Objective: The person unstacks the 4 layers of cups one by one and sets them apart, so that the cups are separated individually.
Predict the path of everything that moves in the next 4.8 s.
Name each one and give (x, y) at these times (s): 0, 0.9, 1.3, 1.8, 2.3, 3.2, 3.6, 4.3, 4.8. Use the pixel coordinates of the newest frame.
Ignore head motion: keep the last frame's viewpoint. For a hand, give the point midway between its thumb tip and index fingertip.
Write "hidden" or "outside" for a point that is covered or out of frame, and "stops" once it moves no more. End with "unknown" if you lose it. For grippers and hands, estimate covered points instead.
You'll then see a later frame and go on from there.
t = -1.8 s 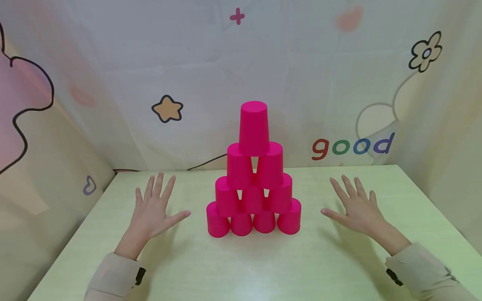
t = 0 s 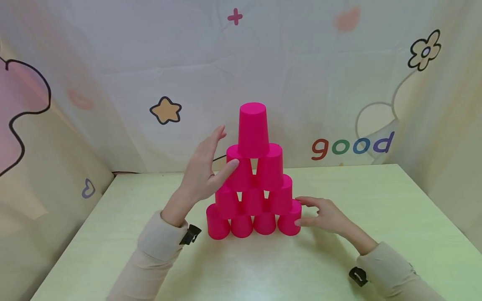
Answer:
pink plastic cup: (254, 130) (254, 129) (254, 127) (240, 133) (225, 143) (191, 168) (186, 178) (177, 190) (173, 189)
left hand: (234, 145) (255, 140) (254, 139) (243, 143) (229, 152) (198, 174) (192, 183) (182, 194) (179, 193)

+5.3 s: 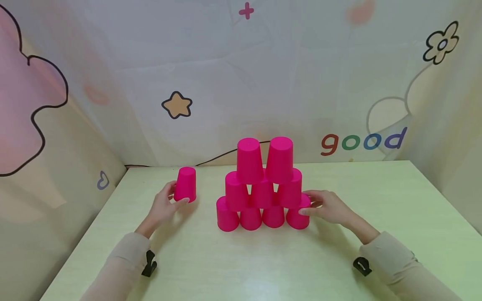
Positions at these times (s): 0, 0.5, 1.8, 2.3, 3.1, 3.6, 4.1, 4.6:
pink plastic cup: (186, 185) (186, 191) (184, 201) stops
left hand: (191, 188) (190, 192) (187, 193) (179, 176) (199, 169) (217, 168) (232, 165) (244, 161)

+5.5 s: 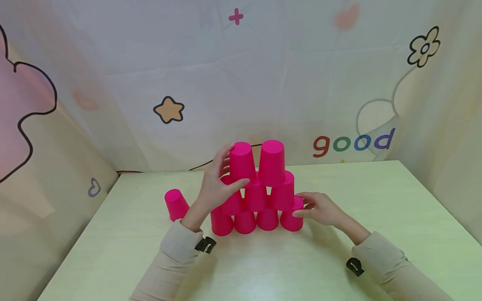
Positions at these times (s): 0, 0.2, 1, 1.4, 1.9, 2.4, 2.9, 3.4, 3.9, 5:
pink plastic cup: (242, 165) (240, 164) (212, 167) (197, 171) (177, 173) (160, 177) (148, 181) (145, 191) (147, 198) (153, 211)
left hand: (244, 162) (242, 163) (216, 166) (201, 169) (184, 170) (167, 174) (155, 177) (152, 185) (152, 189) (158, 194)

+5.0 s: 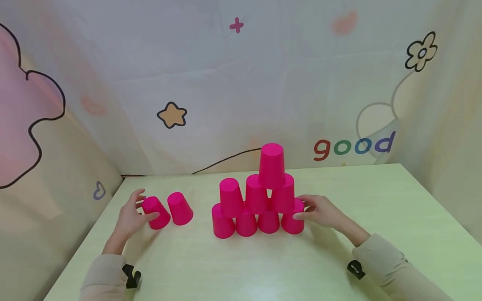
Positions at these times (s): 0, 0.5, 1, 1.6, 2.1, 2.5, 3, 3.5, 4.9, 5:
pink plastic cup: (272, 166) (272, 166) (272, 166) (272, 166) (272, 166) (273, 166) (273, 166) (272, 167) (239, 179) (234, 183)
left hand: (160, 197) (178, 177) (211, 164) (248, 163) (262, 160) (271, 162) (275, 164) (273, 165) (242, 176) (237, 178)

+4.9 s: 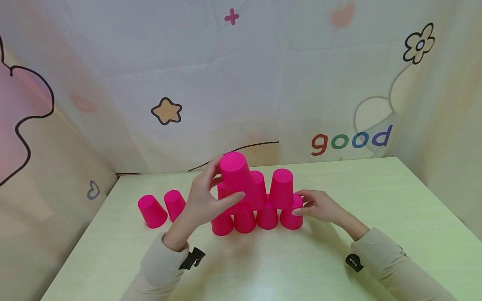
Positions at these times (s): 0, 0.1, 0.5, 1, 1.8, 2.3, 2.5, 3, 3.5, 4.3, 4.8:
pink plastic cup: (237, 176) (232, 181) (213, 188) (188, 193) (170, 216) (151, 225) (143, 226) (136, 228) (131, 222) stops
left hand: (240, 174) (235, 176) (218, 183) (195, 190) (176, 210) (160, 217) (153, 218) (146, 221) (139, 217) (131, 196) (148, 185)

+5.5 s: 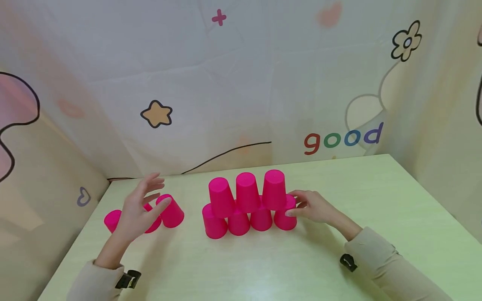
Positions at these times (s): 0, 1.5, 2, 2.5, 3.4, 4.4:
pink plastic cup: (221, 197) (221, 197) (222, 197) (215, 197) (186, 207) (148, 229)
left hand: (173, 185) (221, 183) (224, 185) (217, 185) (187, 194) (152, 215)

